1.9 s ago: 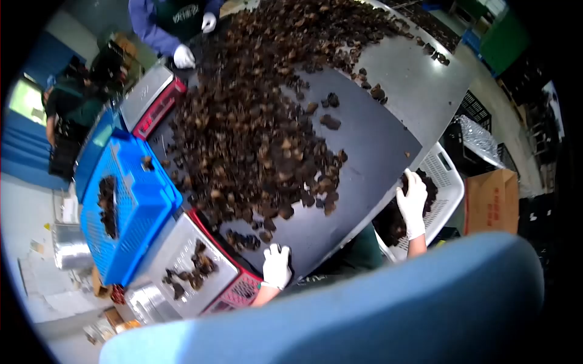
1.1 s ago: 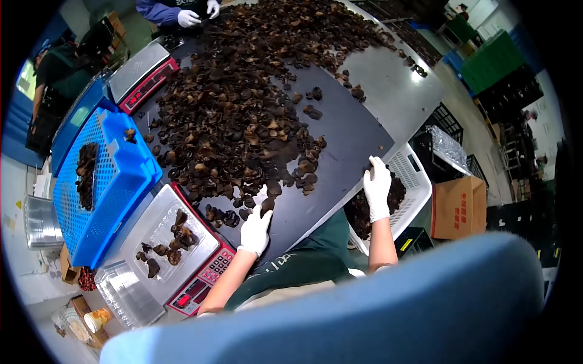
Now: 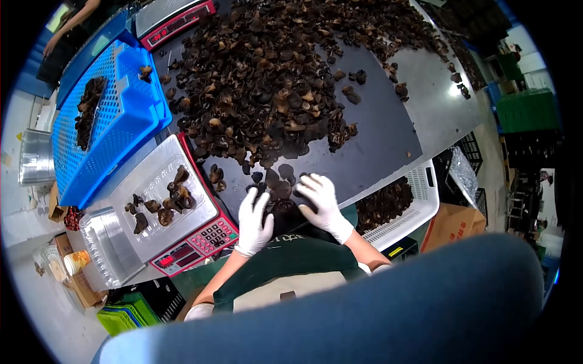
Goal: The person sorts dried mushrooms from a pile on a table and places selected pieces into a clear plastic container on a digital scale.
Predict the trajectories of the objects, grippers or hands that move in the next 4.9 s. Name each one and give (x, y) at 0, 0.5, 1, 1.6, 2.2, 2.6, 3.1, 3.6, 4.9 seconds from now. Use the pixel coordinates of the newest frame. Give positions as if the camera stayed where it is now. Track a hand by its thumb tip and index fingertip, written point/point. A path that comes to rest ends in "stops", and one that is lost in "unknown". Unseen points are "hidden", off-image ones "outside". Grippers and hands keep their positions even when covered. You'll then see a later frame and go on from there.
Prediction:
handful of dried mushrooms: (281, 193) (284, 191) (273, 195) (153, 208) (155, 207) (155, 207) (155, 207) (155, 207) hidden
left hand: (269, 216)/(265, 194) (268, 226)/(256, 188) (266, 204)/(267, 181) (148, 228)/(130, 201) (143, 241)/(116, 217) (151, 232)/(129, 203) (146, 235)/(127, 214) (154, 233)/(123, 210) (120, 227)/(103, 215)
right hand: (301, 208)/(299, 186) (299, 222)/(311, 183) (272, 210)/(262, 184) (151, 220)/(130, 205) (235, 177)/(227, 154) (264, 201)/(264, 175) (241, 167)/(241, 164) (221, 190)/(215, 175) (210, 190)/(205, 174)

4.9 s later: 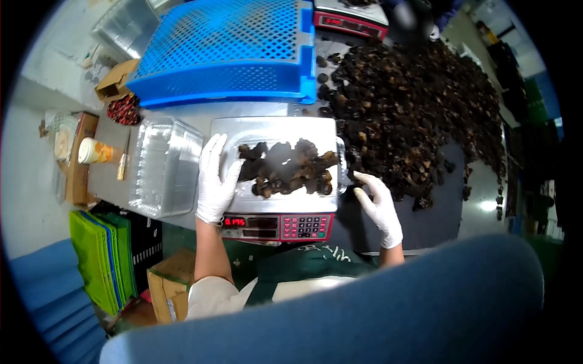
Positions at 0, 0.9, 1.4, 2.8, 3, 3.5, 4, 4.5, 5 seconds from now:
dried mushroom piece: hidden (314, 155) (306, 170) (309, 199) (308, 199) (316, 217) (284, 159) hidden hidden
left hand: (234, 163)/(222, 136) (231, 184)/(224, 164) (306, 182)/(302, 160) (305, 209)/(305, 192) (305, 210)/(305, 191) (309, 227)/(315, 213) (276, 177)/(290, 164) (225, 186)/(216, 167) (238, 188)/(234, 180)
right hand: (357, 191)/(358, 175) (313, 155)/(315, 143) (312, 182)/(316, 179) (320, 197)/(316, 193) (315, 201)/(314, 195) (317, 218)/(322, 212) (358, 208)/(366, 213) (347, 140)/(344, 131) (337, 129)/(337, 117)

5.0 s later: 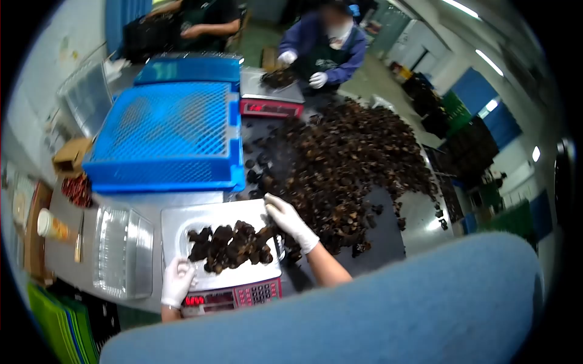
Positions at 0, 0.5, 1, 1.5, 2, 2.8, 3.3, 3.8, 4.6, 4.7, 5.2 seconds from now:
clear plastic container: (230, 248) (229, 244) (201, 153) (172, 113) stops
clear plastic container: (123, 252) (123, 252) (123, 252) (123, 252) (128, 251) (227, 254) (218, 250) stops
left hand: (193, 269)/(188, 262) (186, 254)/(184, 249) (159, 166)/(158, 159) (127, 220)/(114, 208) (120, 243)/(120, 251) (259, 283)/(260, 265) (315, 270)/(317, 243) (306, 295)/(309, 268) (307, 291)/(313, 276) (310, 283)/(314, 272) (307, 275)/(311, 271)
right hand: (267, 207)/(266, 197) (276, 239)/(269, 229) (242, 148)/(239, 142) (254, 176)/(250, 165) (336, 237)/(331, 231) (317, 261)/(322, 252) (323, 268)/(329, 252) (344, 270)/(348, 262) (361, 280)/(363, 274) (343, 285)/(346, 275) (352, 268)/(357, 259)

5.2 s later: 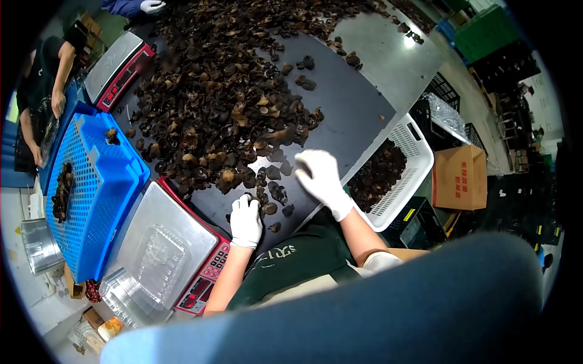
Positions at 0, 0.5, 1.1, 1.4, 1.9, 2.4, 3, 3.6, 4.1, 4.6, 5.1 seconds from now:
dark dried mushroom clump: (277, 191) (268, 187) (361, 142) hidden hidden hidden hidden hidden hidden hidden hidden
small handful of dried mushrooms: hidden hidden hidden hidden hidden (269, 213) (262, 209) (260, 210) (259, 211) (269, 216) (202, 257)
left hand: (256, 210)/(257, 203) (254, 211)/(252, 206) (265, 218)/(260, 217) (258, 218)/(258, 213) (246, 186)/(232, 165) (265, 233)/(259, 212) (266, 235)/(255, 207) (262, 210)/(244, 187) (277, 248)/(255, 217) (271, 225)/(246, 201) (195, 265)/(180, 249)
right hand: (300, 171)/(298, 157) (265, 193)/(263, 179) (379, 134)/(366, 129) (341, 163)/(338, 159) (262, 165)/(259, 146) (262, 185)/(256, 176) (357, 130)/(338, 130) (257, 199)/(249, 191) (296, 193)/(293, 190) (269, 227)/(251, 200) (246, 181)/(242, 178)

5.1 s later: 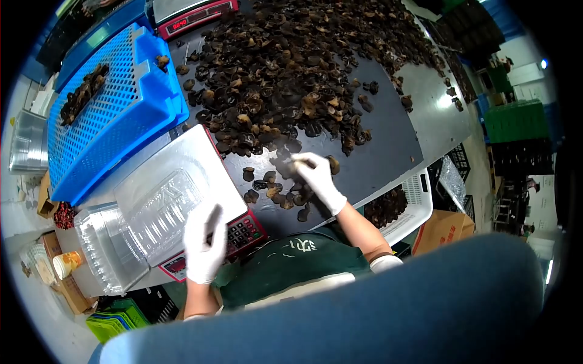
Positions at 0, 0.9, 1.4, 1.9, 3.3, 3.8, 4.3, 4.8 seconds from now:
small handful of dried mushrooms: (212, 223) (179, 201) (179, 201) (179, 201) (179, 201) hidden hidden hidden
brown dried mushroom piece: (332, 165) (332, 165) (341, 172) (348, 180) hidden hidden hidden hidden
bunch of dried mushroom pieces: (288, 193) (293, 192) (296, 191) (303, 186) (185, 198) (177, 194) (196, 195) (196, 195)
left hand: (220, 227)/(213, 204) (209, 227)/(209, 220) (279, 205)/(290, 170) (282, 184)/(289, 176) (168, 235)/(140, 211) (182, 230)/(140, 204) (174, 237)/(135, 208) (163, 234)/(130, 203)
right hand: (295, 165)/(292, 160) (242, 165)/(237, 153) (296, 209)/(300, 175) (333, 177)/(336, 172) (180, 225)/(155, 184) (176, 204)/(157, 183) (219, 181)/(204, 164) (207, 186)/(204, 162)

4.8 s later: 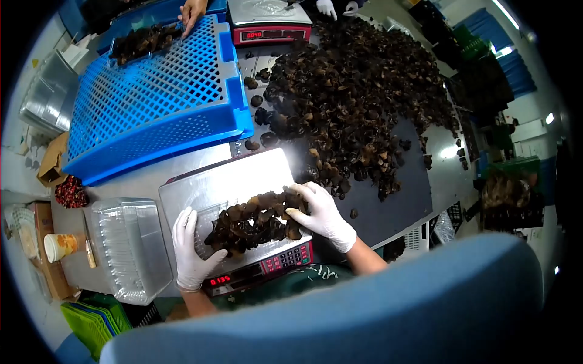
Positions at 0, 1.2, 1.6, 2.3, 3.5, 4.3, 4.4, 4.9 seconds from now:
left hand: (227, 251)/(195, 211) (265, 259)/(248, 229) (346, 252)/(354, 228) (353, 242)/(362, 234) (215, 237)/(212, 225) (272, 231)/(268, 208) (293, 233)/(285, 199) (305, 229)/(305, 203)
right hand: (290, 211)/(291, 187) (400, 208)/(399, 201) (390, 231)/(393, 218) (375, 224)/(377, 220) (318, 207)/(315, 203) (335, 217)/(333, 211) (319, 227)/(319, 212) (361, 208)/(358, 204)

